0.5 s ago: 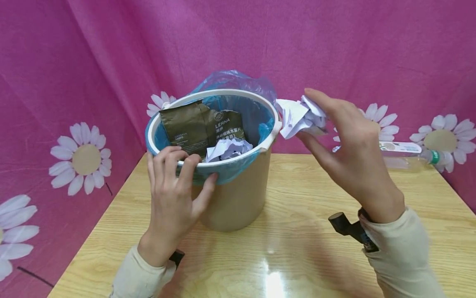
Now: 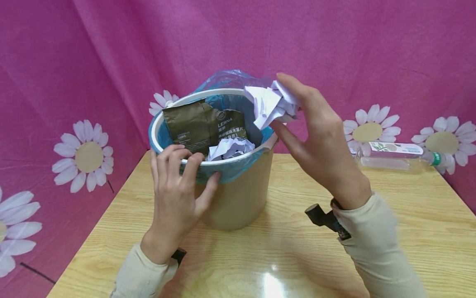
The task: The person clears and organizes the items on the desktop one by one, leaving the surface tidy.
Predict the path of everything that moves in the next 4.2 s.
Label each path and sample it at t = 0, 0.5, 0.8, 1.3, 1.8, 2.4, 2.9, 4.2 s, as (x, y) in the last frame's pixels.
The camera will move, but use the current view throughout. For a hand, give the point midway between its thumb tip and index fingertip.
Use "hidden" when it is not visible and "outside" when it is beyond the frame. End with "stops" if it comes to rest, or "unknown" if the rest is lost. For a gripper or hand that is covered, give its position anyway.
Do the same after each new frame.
small crumpled white paper ball: (353, 151) (353, 151) (353, 151) (353, 151) (353, 151) (353, 151) (341, 155) (339, 161)
right hand: (277, 106) (264, 123) (274, 131) (302, 142) (313, 141) (332, 141) (334, 149) (333, 159)

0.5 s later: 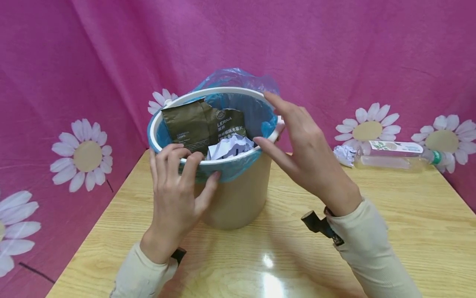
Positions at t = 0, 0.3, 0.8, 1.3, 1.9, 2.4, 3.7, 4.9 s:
right hand: (264, 122) (274, 130) (302, 141) (313, 140) (332, 140) (334, 148) (333, 157) (334, 147)

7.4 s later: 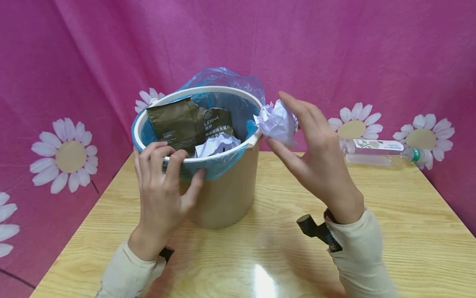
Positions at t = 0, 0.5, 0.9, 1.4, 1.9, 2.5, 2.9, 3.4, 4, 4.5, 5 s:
small crumpled white paper ball: (277, 123) (261, 111) (225, 130) (191, 154) stops
right hand: (276, 121) (267, 120) (236, 136) (234, 136) (247, 130) (291, 117) (346, 109) (360, 123) (358, 142) (373, 151) (384, 152)

